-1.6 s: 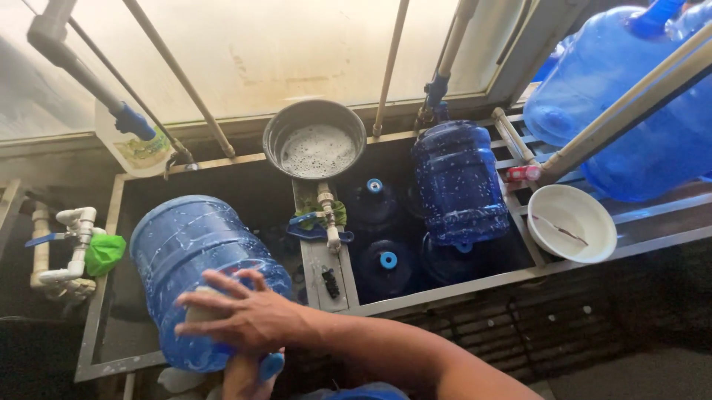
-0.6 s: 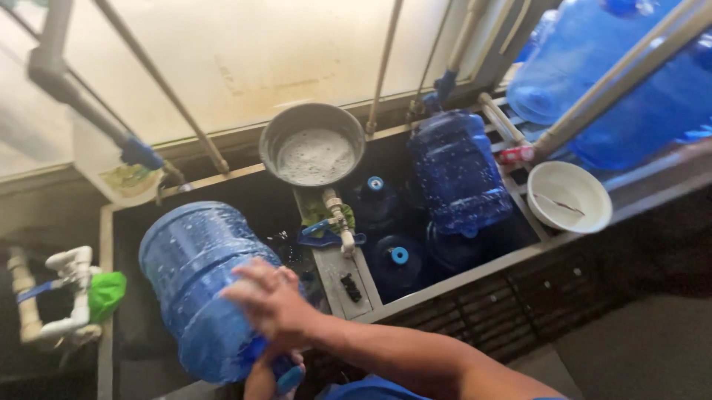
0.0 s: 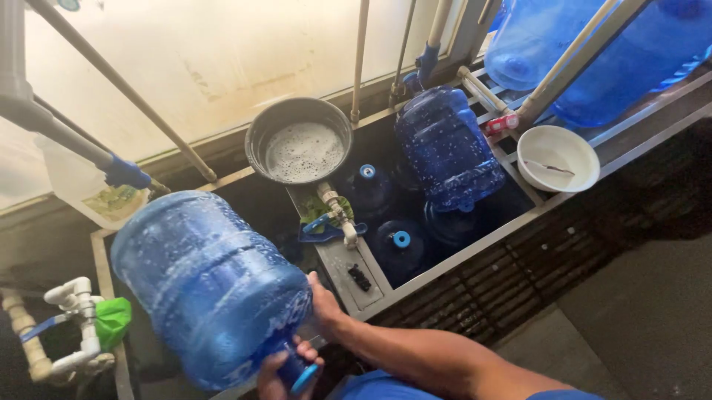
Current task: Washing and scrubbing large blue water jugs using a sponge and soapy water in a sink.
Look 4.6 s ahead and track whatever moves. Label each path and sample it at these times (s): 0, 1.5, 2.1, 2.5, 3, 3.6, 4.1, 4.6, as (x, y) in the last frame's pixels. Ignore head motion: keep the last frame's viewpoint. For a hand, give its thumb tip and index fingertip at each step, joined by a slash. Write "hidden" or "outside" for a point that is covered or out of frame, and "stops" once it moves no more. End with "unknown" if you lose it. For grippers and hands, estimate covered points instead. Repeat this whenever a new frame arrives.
large blue water jug with white lettering: (211, 289) (197, 298) (225, 304) (197, 298) (182, 307) (191, 346) (187, 346) (192, 377)
cream sponge: hidden (295, 288) (222, 338) (185, 333) (136, 327) (144, 333) (136, 374) (155, 332)
left hand: (284, 350)/(294, 333) (269, 344)/(284, 322) (286, 342)/(286, 331) (249, 378)/(262, 365) outside outside outside outside
right hand: (312, 272)/(288, 282) (272, 315)/(278, 270) (233, 388)/(212, 356) (278, 283)/(252, 291) (160, 341)/(140, 301) (181, 348)/(167, 316) (173, 384)/(152, 350) (202, 264)/(208, 288)

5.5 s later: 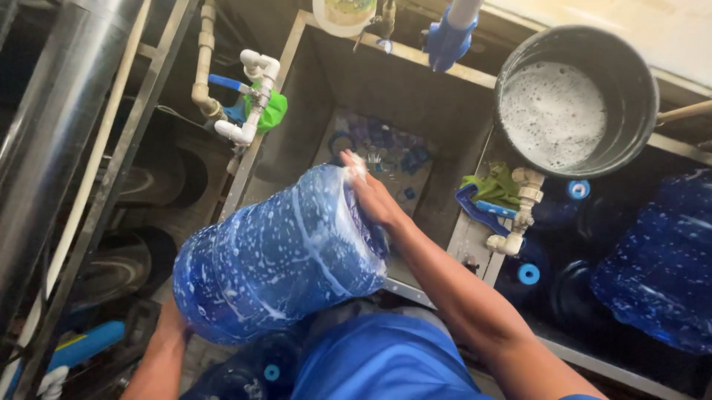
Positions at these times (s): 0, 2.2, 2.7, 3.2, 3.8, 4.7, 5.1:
large blue water jug with white lettering: (284, 256) hidden (302, 231) (298, 241) (284, 254) (286, 243) (287, 251)
cream sponge: (358, 169) hidden (540, 122) stops
thin brownish scouring pad: hidden (442, 144) hidden hidden hidden (351, 213) (338, 165)
right hand: (351, 173)/(344, 154) (431, 147)/(412, 136) (371, 164)/(358, 162) (371, 177)/(361, 163) (377, 194)/(356, 180) (378, 243)/(354, 190) (352, 187)/(339, 158)

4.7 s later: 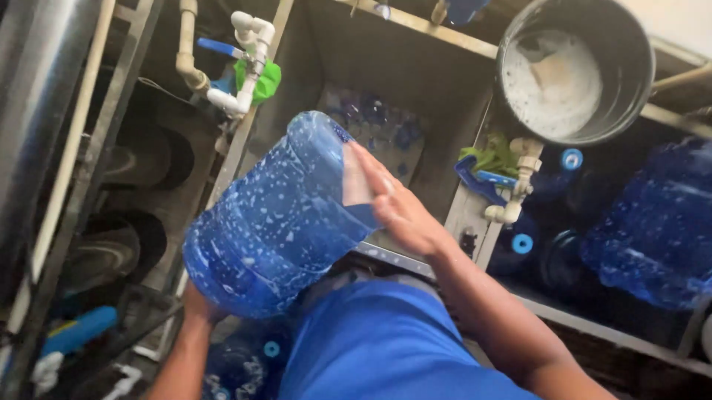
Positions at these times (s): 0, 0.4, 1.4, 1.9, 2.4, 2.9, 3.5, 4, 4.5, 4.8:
large blue water jug with white lettering: (284, 217) (281, 229) (285, 221) (323, 159) (518, 253) (594, 244) (624, 222) (624, 212) stops
thin brownish scouring pad: (356, 178) (338, 133) (370, 163) hidden hidden hidden (611, 298) (577, 290) (563, 177) (548, 98)
left hand: (243, 282)/(224, 257) (231, 282)/(216, 256) (239, 279)/(215, 249) (279, 289)/(277, 262) (350, 347)/(361, 314) outside outside (623, 264)/(616, 241) (431, 291)/(424, 282) (426, 269)/(419, 259)
right hand: (386, 205)/(357, 156) (354, 155)/(338, 128) (376, 152)/(349, 163) (396, 197)/(352, 185) (544, 290)/(510, 260) (609, 305)/(580, 286) (606, 296)/(604, 290) (580, 284)/(567, 278) (588, 162)/(573, 169) (568, 102)/(569, 92)

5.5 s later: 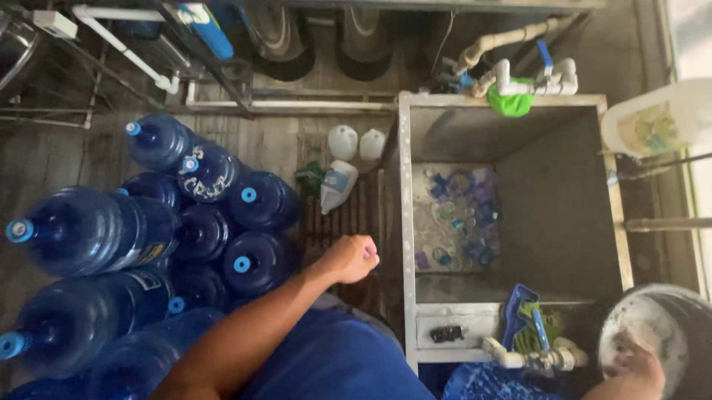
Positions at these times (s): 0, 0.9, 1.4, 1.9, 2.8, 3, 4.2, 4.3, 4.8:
large blue water jug with yellow label and tape patch: (98, 231) (98, 231) (98, 231) (98, 231) (98, 231) (98, 231) (83, 139) (147, 121) (387, 177)
thin brownish scouring pad: (630, 347) (638, 360) (645, 356) (506, 289) (264, 171) (177, 183) (254, 156) (269, 140) (541, 207)
left hand: (377, 255)/(373, 252) (386, 253)/(380, 249) (388, 262)/(380, 259) (386, 258)/(379, 255) (250, 209)/(243, 209) (150, 202)/(129, 202) outside outside (267, 191)/(281, 173)
right hand: (678, 307)/(676, 319) outside outside/(705, 377) outside/(696, 396) (256, 165)/(255, 150) (164, 181)/(157, 166) (244, 141)/(244, 136) (270, 129)/(266, 124) (544, 188)/(543, 172)

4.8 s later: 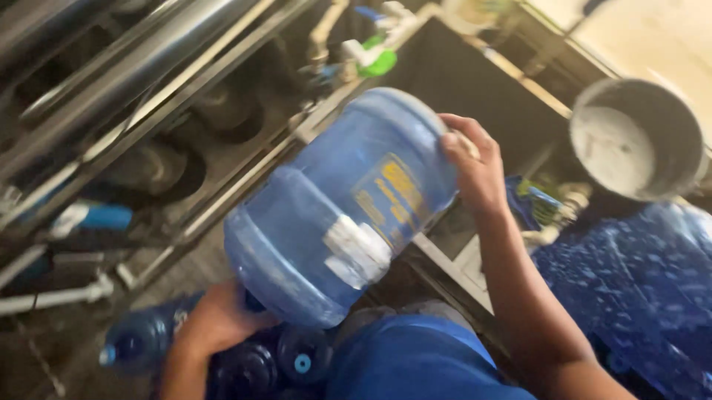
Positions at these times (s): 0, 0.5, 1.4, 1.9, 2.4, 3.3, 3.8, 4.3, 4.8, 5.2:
large blue water jug with yellow label and tape patch: (343, 208) (421, 163) (440, 131) (435, 137) (437, 131) (442, 130) (436, 140) (447, 145) (443, 142) (439, 141)
thin brownish scouring pad: (465, 144) (645, 128) (545, 93) (513, 91) (532, 93) (555, 107) (576, 146) (578, 154) (594, 156) (598, 164)
left hand: (274, 314)/(269, 289) (411, 231)/(402, 234) (415, 174)/(410, 176) (388, 175)/(384, 176) (387, 181)/(381, 183) (399, 199)/(398, 196) (415, 203)/(412, 206) (429, 204)/(426, 207) (430, 196)/(427, 201) (427, 193)/(423, 197)
right hand: (454, 133)/(442, 120) (638, 113)/(651, 113) (558, 83)/(551, 87) (492, 95)/(500, 80) (510, 96)/(530, 77) (578, 101)/(562, 105) (599, 138)/(587, 143) (577, 157)/(581, 140) (605, 153)/(599, 151) (615, 156)/(613, 156)

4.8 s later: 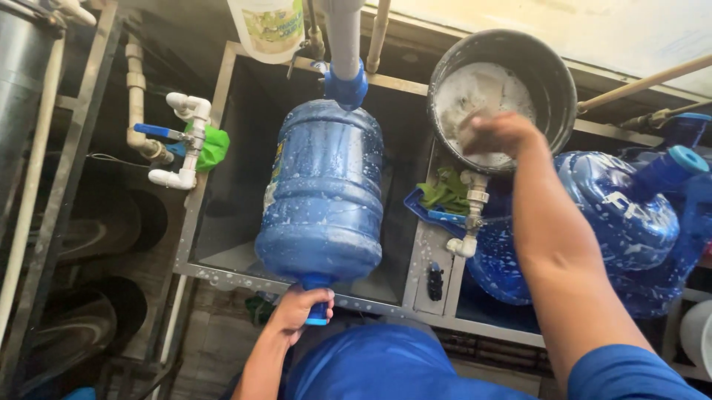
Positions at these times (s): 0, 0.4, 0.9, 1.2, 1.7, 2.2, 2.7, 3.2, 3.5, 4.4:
large blue water jug with yellow label and tape patch: (324, 194) (317, 196) (329, 191) (321, 206) (310, 201) (302, 212) (290, 238) (308, 213) (321, 223) (309, 210)
thin brownish scouring pad: (473, 131) (481, 133) (314, 203) (323, 178) (284, 249) (332, 152) (352, 130) (292, 219) (357, 179) (478, 128)
left hand: (330, 293)/(331, 296) (325, 290)/(325, 293) (334, 278)/(334, 281) (324, 290)/(325, 297) (307, 261)/(320, 261) (283, 303)/(291, 302) (234, 349)/(262, 349) (289, 329)/(285, 331) (292, 341)/(293, 347) (315, 319)/(322, 324)
right hand: (480, 125)/(475, 123) (492, 120)/(491, 118) (337, 213)/(311, 186) (313, 202)/(301, 176) (275, 298)/(263, 271) (321, 175)/(307, 155) (357, 134)/(337, 127) (298, 239)/(279, 218) (348, 194)/(350, 160) (502, 100)/(478, 107)

